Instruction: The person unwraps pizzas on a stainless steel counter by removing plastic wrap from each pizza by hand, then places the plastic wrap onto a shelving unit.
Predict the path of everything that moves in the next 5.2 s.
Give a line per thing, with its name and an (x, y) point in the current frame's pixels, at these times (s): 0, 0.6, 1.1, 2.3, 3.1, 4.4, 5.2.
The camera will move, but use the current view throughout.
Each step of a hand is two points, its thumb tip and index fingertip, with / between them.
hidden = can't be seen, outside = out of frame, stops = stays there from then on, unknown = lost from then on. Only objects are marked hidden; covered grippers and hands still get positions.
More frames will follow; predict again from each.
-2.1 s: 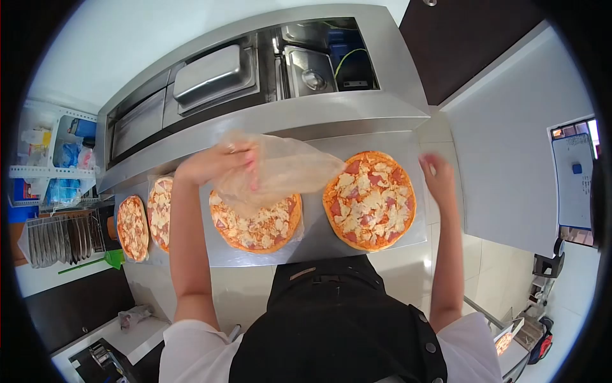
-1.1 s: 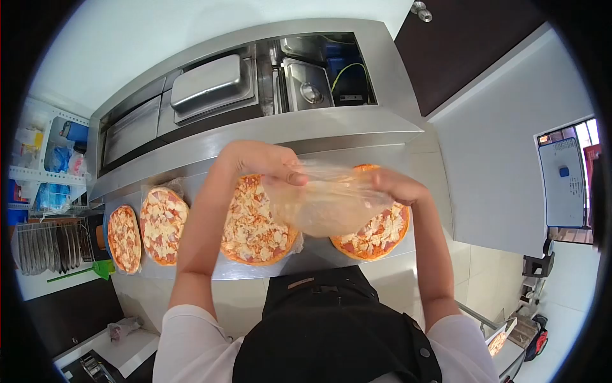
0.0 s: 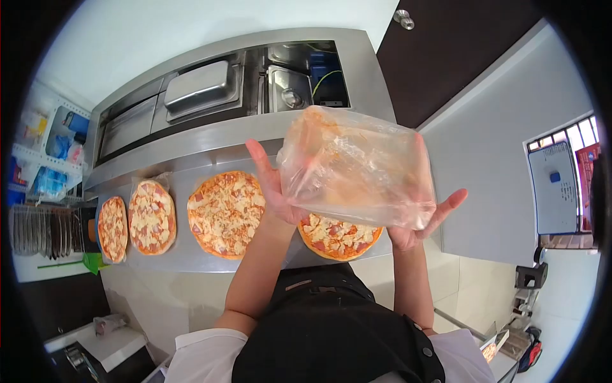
clear plastic pizza bag: (356, 170) (305, 291) outside hidden hidden hidden outside
left hand: (249, 145)/(306, 129) (160, 348)/(169, 357) outside unknown
right hand: (466, 196)/(408, 145) (446, 239)/(360, 241) outside unknown

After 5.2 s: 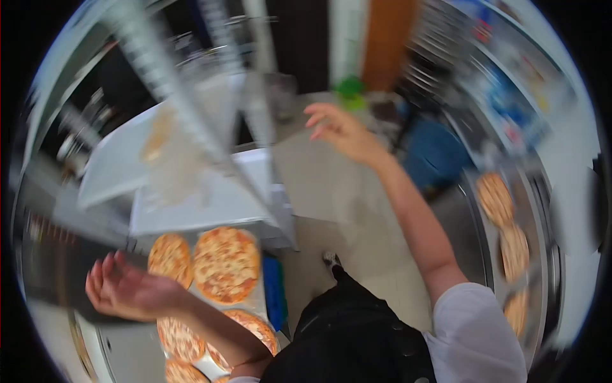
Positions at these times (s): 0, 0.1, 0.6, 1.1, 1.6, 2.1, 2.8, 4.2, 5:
large ham and cheese pizza: (516, 312) (516, 312) (516, 312) (516, 312) (516, 318) (532, 316) (525, 323) (516, 321) (517, 311)
clear plastic pizza bag: hidden (514, 318) (514, 318) (514, 318) (516, 318) (535, 317) (529, 323) (525, 319) (529, 307)
left hand: (105, 281)/(92, 273) (149, 280)/(129, 262) (517, 327)/(514, 332) (521, 293)/(516, 293) (525, 294)/(514, 306) (533, 292)/(531, 299) (522, 297)/(517, 304) (531, 290)/(531, 291) (535, 282)/(533, 282)
right hand: (321, 133)/(309, 114) (395, 188)/(389, 168) (513, 350)/(514, 343) (513, 347)/(511, 346) (515, 343)/(514, 342) (538, 339)/(539, 339) (524, 345)/(523, 346) (513, 345)/(510, 343) (517, 337)/(515, 339)

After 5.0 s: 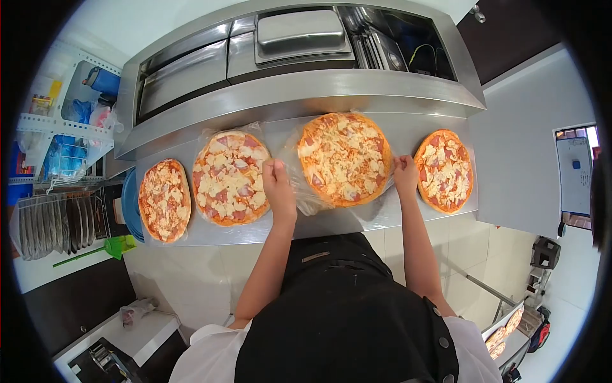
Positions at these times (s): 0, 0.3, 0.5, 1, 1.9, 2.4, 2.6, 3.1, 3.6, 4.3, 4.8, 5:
large ham and cheese pizza: (344, 159) (356, 166) (356, 166) (356, 166) (368, 174) (376, 182) (376, 184) (373, 183) (369, 183) stops
clear plastic pizza bag: (338, 163) (354, 172) (358, 175) (368, 171) (383, 185) (391, 185) (391, 187) (388, 185) (384, 185) stops
left hand: (279, 164)/(281, 163) (326, 213)/(327, 214) (339, 234)/(338, 219) (365, 212)/(359, 208) (393, 175)/(388, 184) (410, 188)/(403, 195) (412, 195)/(405, 202) (409, 209)/(401, 211) (377, 221)/(368, 220) (364, 216)/(367, 210) (370, 216)/(367, 215) (376, 209)/(375, 211)
right hand: (398, 160)/(398, 162) (404, 139)/(406, 135) (421, 172)/(425, 167) (356, 246)/(353, 239) (384, 249)/(382, 244) (398, 234)/(398, 230) (407, 235)/(406, 228) (401, 240)/(402, 231) (403, 240)/(401, 231) (398, 243)/(394, 234) (384, 248)/(381, 239) (376, 254)/(371, 245)

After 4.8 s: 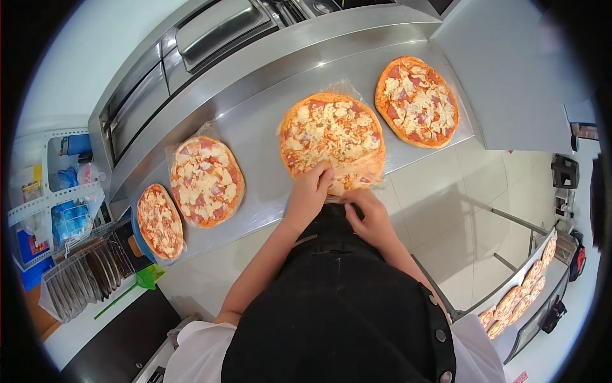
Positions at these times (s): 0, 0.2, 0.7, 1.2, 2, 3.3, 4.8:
large ham and cheese pizza: (332, 144) (334, 143) (340, 144) (338, 145) (331, 149) (325, 135) (294, 145)
clear plastic pizza bag: (332, 142) (334, 141) (341, 138) (341, 136) (333, 146) (319, 127) (293, 138)
left hand: (330, 176)/(329, 175) (332, 166)/(333, 168) (339, 164)/(341, 167) (346, 165)/(344, 163) (353, 211)/(354, 197) (370, 91)/(361, 91) (302, 196)/(304, 193)
right hand: (356, 206)/(349, 197) (350, 215)/(342, 206) (367, 188)/(360, 184) (363, 191)/(357, 188) (377, 178)/(372, 168) (380, 129)/(369, 126) (342, 168)/(333, 154)

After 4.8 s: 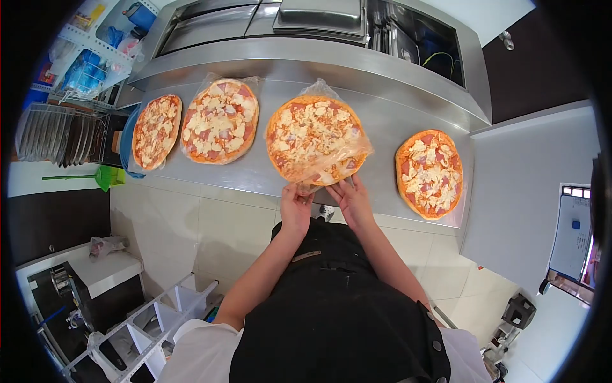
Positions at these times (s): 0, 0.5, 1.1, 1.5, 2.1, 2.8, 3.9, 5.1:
large ham and cheese pizza: (317, 140) (314, 135) (342, 149) (346, 149) (352, 152) (351, 151) (358, 139) (344, 130)
clear plastic pizza bag: (318, 134) (315, 129) (342, 141) (347, 142) (353, 143) (350, 140) (358, 128) (340, 117)
left hand: (294, 185)/(297, 183) (277, 174)/(280, 173) (292, 160)/(291, 157) (395, 175)/(395, 166) (380, 152)/(366, 148) (398, 154)/(394, 153) (399, 127)/(400, 125) (381, 100)/(378, 103)
right hand: (343, 181)/(342, 167) (332, 175)/(326, 172) (371, 187)/(365, 184) (383, 188)/(377, 181) (390, 184)/(383, 178) (387, 181)/(381, 178) (406, 149)/(397, 147) (392, 139)/(388, 141)

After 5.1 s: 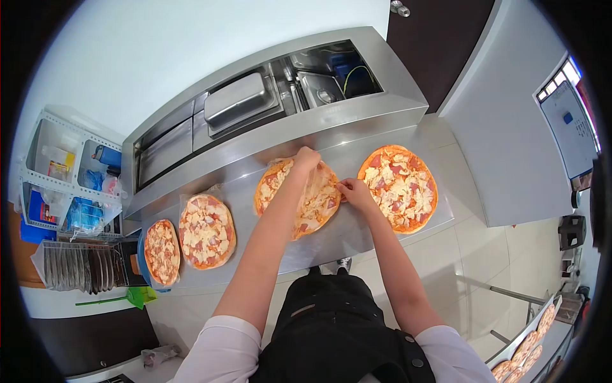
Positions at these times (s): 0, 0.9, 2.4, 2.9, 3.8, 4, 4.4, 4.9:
large ham and cheese pizza: (297, 198) (283, 205) (270, 203) (269, 201) (281, 200) stops
clear plastic pizza bag: (292, 188) (276, 195) (264, 194) (265, 189) (269, 186) (270, 181) (269, 174) (264, 176)
left hand: (317, 154)/(317, 157) (268, 226)/(274, 231) (249, 225)/(253, 229) (239, 210)/(243, 220) (299, 161)/(298, 167) (297, 163)/(295, 170) (294, 165)/(293, 174) (282, 169)/(281, 173)
right hand: (339, 185)/(338, 188) (319, 224)/(313, 226) (280, 228)/(281, 236) (280, 223)/(281, 231) (319, 176)/(315, 183) (323, 177)/(314, 182) (323, 190)/(305, 193) (317, 209)/(302, 207)

